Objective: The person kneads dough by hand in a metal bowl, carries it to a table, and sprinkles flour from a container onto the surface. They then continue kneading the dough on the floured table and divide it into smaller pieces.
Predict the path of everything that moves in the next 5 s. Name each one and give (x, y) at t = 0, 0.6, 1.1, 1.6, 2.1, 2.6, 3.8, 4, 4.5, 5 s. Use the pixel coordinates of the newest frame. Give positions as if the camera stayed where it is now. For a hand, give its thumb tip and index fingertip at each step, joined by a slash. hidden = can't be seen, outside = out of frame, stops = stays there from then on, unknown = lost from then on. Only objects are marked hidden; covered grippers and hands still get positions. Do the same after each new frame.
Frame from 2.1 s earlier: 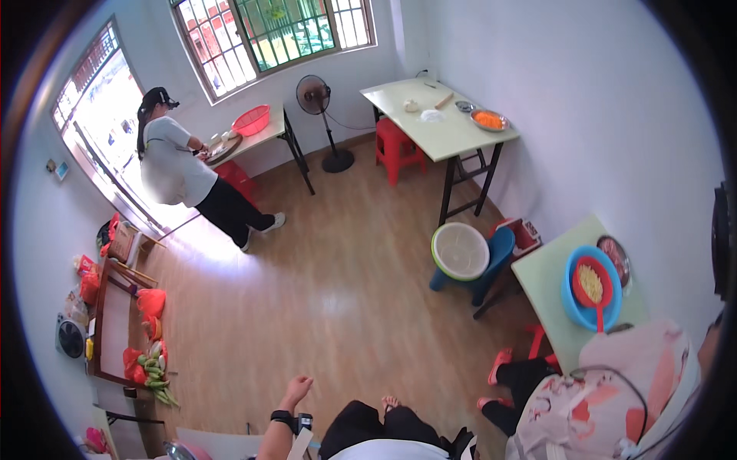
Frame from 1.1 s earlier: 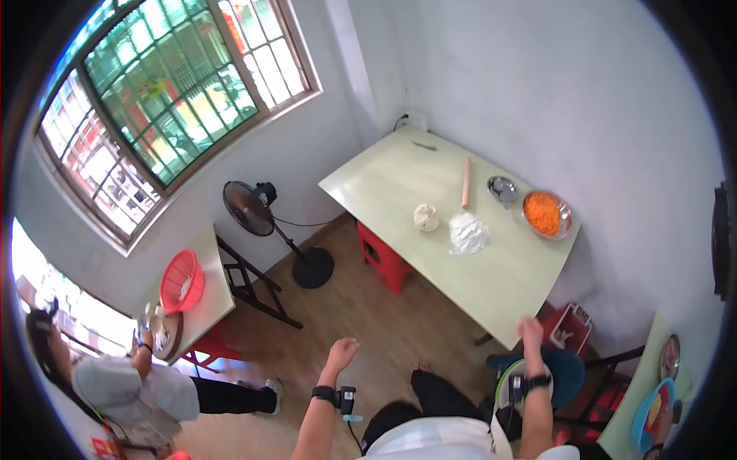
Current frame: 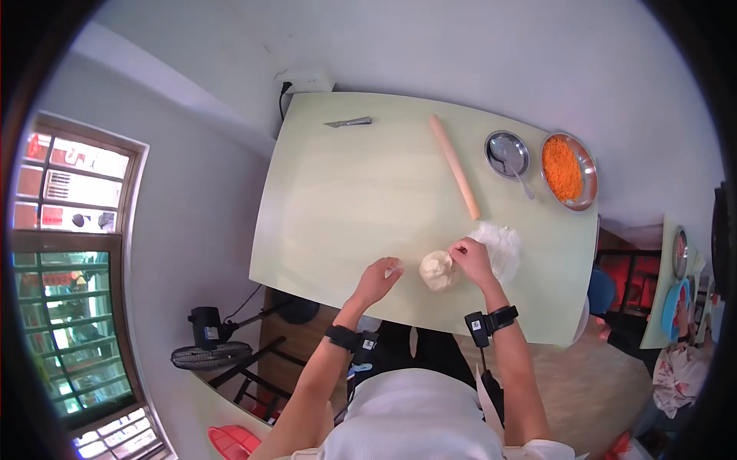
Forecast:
pale dough lump: (436, 269) (436, 269) (436, 269) (447, 272) (442, 284) (452, 283) (434, 248) (429, 274) (434, 257) (432, 273)
left hand: (401, 272)/(398, 265) (401, 263)/(399, 255) (413, 258)/(410, 245) (441, 291)/(447, 256) (435, 306)/(441, 270) (445, 295)/(453, 269) (428, 244)/(427, 246) (424, 275)/(422, 269) (429, 255)/(429, 253) (419, 287)/(421, 276)
right hand: (451, 253)/(453, 253) (501, 261)/(494, 259) (548, 336)/(547, 336) (498, 272)/(503, 263) (498, 266)/(504, 256) (465, 273)/(470, 264) (438, 245)/(441, 254) (432, 282)/(435, 283) (446, 250)/(445, 265) (501, 270)/(509, 267)

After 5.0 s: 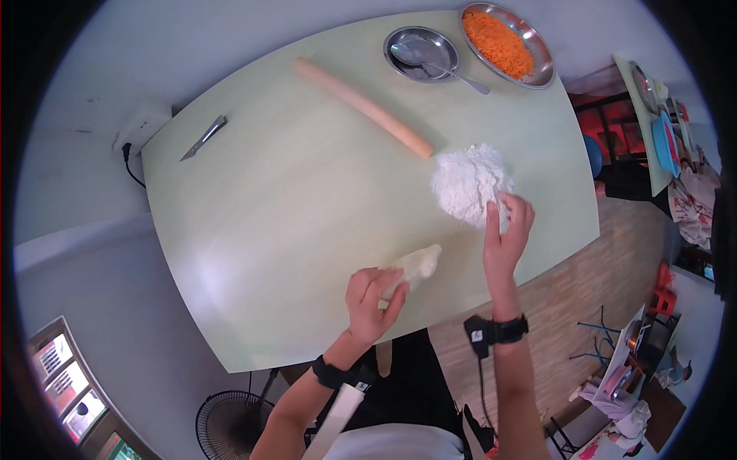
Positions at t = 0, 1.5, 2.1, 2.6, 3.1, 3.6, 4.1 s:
pale dough lump: (410, 270) (392, 260) (370, 261) (382, 223) (392, 271) (383, 261) (384, 249)
left hand: (402, 285)/(397, 274) (388, 274)/(383, 250) (363, 275)/(335, 227) (361, 209)/(348, 184) (380, 269)/(385, 255) (374, 244)/(371, 236) (368, 215)/(366, 219)
right hand: (494, 206)/(503, 195) (491, 186)/(502, 157) (361, 263)/(364, 249) (369, 217)/(373, 215) (396, 252)/(396, 247) (382, 233)/(387, 235) (386, 215)/(396, 218)

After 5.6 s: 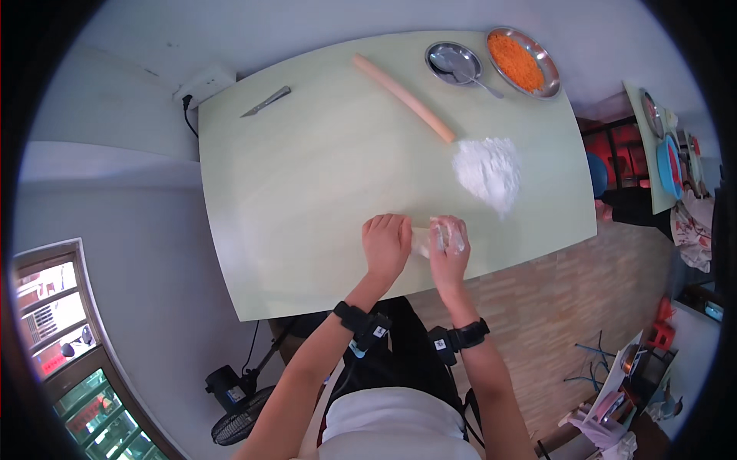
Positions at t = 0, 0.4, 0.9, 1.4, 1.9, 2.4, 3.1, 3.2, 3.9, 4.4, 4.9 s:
pale dough lump: (419, 239) (408, 241) (409, 232) (417, 246) (410, 238) (410, 231) (416, 239) (416, 236) (424, 239) (414, 257) (412, 249)
left hand: (406, 223)/(404, 221) (399, 228)/(399, 226) (399, 194)/(396, 203) (411, 241)/(408, 233) (403, 217)/(400, 218) (408, 202)/(404, 209) (413, 237)/(410, 229) (413, 230)/(411, 226) (411, 243)/(408, 242) (417, 253)/(416, 243) (412, 227)/(409, 231)
right hand: (425, 231)/(429, 225) (410, 227)/(414, 228) (411, 190)/(412, 201) (426, 239)/(425, 230) (414, 210)/(415, 211) (422, 211)/(424, 214) (425, 229)/(427, 229) (425, 222)/(428, 224) (453, 212)/(443, 210) (425, 249)/(425, 244) (423, 220)/(426, 220)

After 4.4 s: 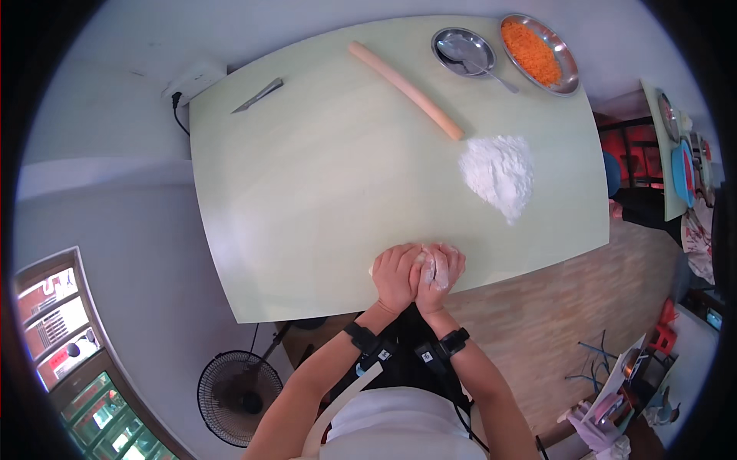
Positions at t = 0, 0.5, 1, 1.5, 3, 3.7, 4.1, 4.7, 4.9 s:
pale dough lump: (416, 264) (414, 255) (429, 254) (404, 236) (416, 252) (417, 222) (425, 245) (420, 236) (424, 229)
left hand: (419, 260)/(418, 249) (415, 232)/(411, 236) (424, 255)/(419, 239) (423, 260)/(386, 222) (413, 248)/(415, 238) (410, 179)/(407, 186) (417, 232)/(414, 227) (420, 211)/(420, 208) (423, 193)/(421, 196)
right hand: (427, 256)/(428, 250) (426, 224)/(430, 224) (453, 183)/(438, 196) (396, 220)/(405, 209) (423, 240)/(421, 236) (425, 178)/(426, 186) (432, 233)/(430, 231) (431, 200)/(433, 205) (434, 184)/(436, 190)

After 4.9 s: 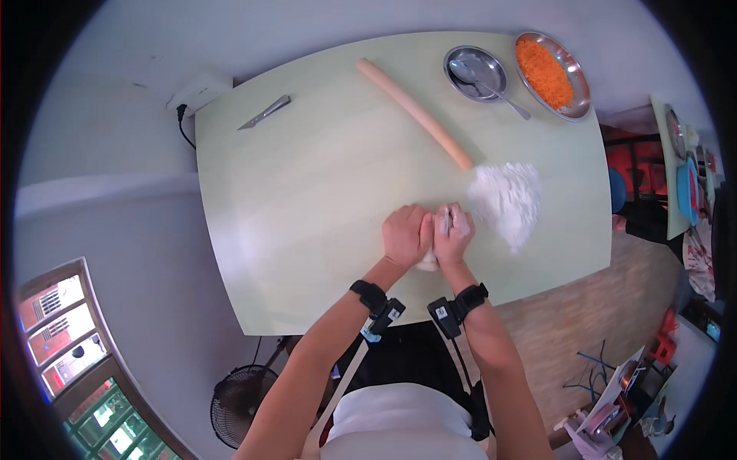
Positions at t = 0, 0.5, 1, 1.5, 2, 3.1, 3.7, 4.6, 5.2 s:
pale dough lump: (428, 252) (434, 260) (421, 263) (427, 247) (430, 273) (430, 260) (426, 274) (437, 284) (423, 279)
left hand: (429, 217)/(427, 218) (424, 239)/(422, 238) (419, 250)/(422, 243) (425, 212)/(421, 217) (422, 266)/(422, 261) (426, 236)/(423, 238) (419, 263)/(421, 262) (425, 269)/(423, 263) (422, 262)/(423, 257)
right hand: (441, 208)/(442, 213) (444, 255)/(440, 254) (430, 244)/(431, 245) (436, 208)/(439, 213) (437, 263)/(437, 256) (438, 232)/(440, 236) (437, 253)/(441, 267) (444, 265)/(445, 269) (439, 247)/(440, 258)

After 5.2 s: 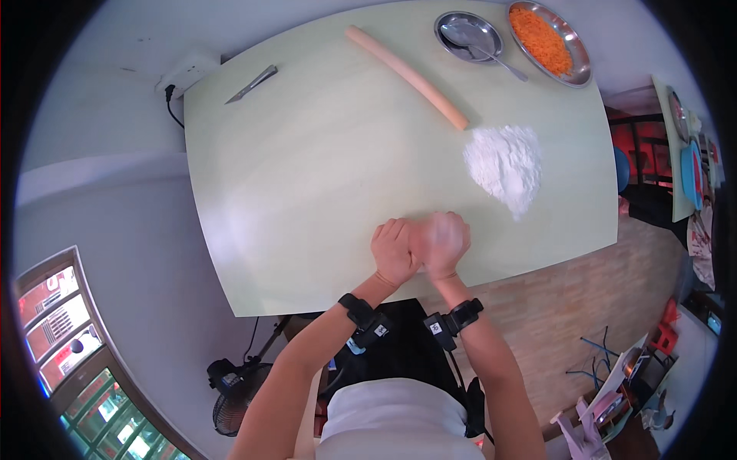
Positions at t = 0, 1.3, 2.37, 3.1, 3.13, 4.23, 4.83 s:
pale dough lump: (420, 251) (420, 226) (428, 230) (423, 223) (423, 222) (427, 233) (442, 218)
left hand: (419, 232)/(420, 227) (417, 217)/(420, 206) (413, 211)/(414, 204) (418, 193)/(414, 198) (418, 190)/(414, 196) (422, 217)/(422, 216) (430, 206)/(426, 207)
right hand: (437, 216)/(439, 228) (434, 209)/(434, 209) (434, 231)/(436, 220) (432, 182)/(436, 191) (432, 179)/(435, 189) (436, 201)/(439, 210) (494, 191)/(462, 181)

